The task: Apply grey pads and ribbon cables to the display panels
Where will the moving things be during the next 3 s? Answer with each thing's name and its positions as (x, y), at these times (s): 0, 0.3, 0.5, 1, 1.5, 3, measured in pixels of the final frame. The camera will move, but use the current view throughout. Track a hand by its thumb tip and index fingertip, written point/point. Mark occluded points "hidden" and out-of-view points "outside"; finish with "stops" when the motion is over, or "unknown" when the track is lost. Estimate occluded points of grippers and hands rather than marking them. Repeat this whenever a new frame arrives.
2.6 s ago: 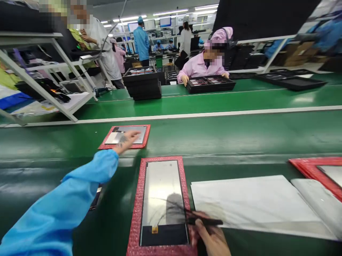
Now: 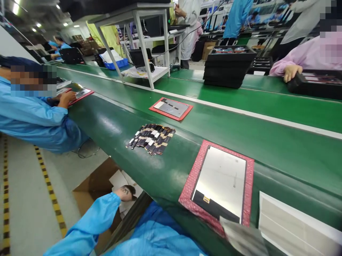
grey adhesive pad: hidden (234, 227) (233, 225) (226, 213) (227, 213) (229, 215)
left hand: (145, 187)/(141, 187) (193, 222)/(191, 225) (210, 198)/(205, 218) (213, 206)/(203, 207) (211, 205)/(203, 210) (207, 205)/(202, 210)

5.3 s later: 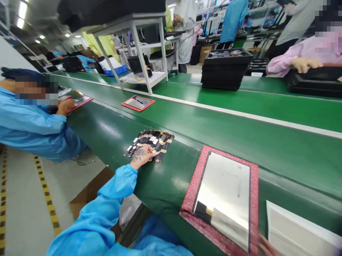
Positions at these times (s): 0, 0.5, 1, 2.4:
black tweezers: hidden hidden (257, 248) (214, 203)
black ribbon cable: hidden hidden (174, 158) (222, 191)
left hand: (154, 153)/(151, 153) (148, 148)/(144, 153) (179, 168)/(170, 169) (196, 217)/(208, 216)

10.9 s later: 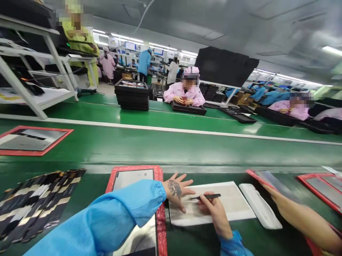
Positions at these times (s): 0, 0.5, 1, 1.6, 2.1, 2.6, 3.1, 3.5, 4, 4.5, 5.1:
black tweezers: (206, 197) (205, 198) (204, 197) (203, 196) (196, 209) (214, 221) (185, 227) (187, 255) outside stops
grey adhesive pad: (182, 201) (182, 201) (182, 201) (182, 201) (182, 203) (179, 213) (150, 220) outside outside outside outside
right hand: (200, 193)/(203, 194) (196, 196)/(200, 198) (196, 195)/(199, 198) (196, 193)/(199, 196) (187, 208)/(191, 210) (203, 218)/(208, 217) (172, 228)/(181, 225) (173, 254)/(179, 253) outside outside outside

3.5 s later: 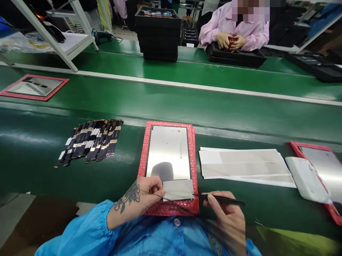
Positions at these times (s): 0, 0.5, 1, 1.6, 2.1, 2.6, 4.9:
grey adhesive pad: (178, 189) (175, 191) (176, 190) (177, 190) (177, 191) (177, 191) (167, 190)
left hand: (166, 191)/(158, 197) (162, 190)/(154, 197) (161, 190)/(156, 199) (160, 190)/(157, 198) (160, 191)/(158, 198) (161, 189)/(165, 190) (99, 150)/(98, 153)

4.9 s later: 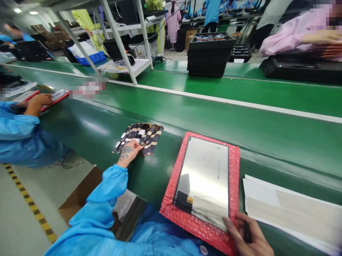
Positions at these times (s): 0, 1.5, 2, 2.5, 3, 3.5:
black tweezers: hidden (207, 189) (199, 194) (198, 196) (247, 196) (237, 206)
black ribbon cable: hidden (214, 170) (205, 172) (204, 172) (198, 177) (198, 177)
left hand: (140, 147)/(140, 149) (185, 207)/(192, 201) (184, 208)/(191, 204) (183, 210)/(191, 204) (173, 184)/(174, 179) (173, 177)/(168, 186)

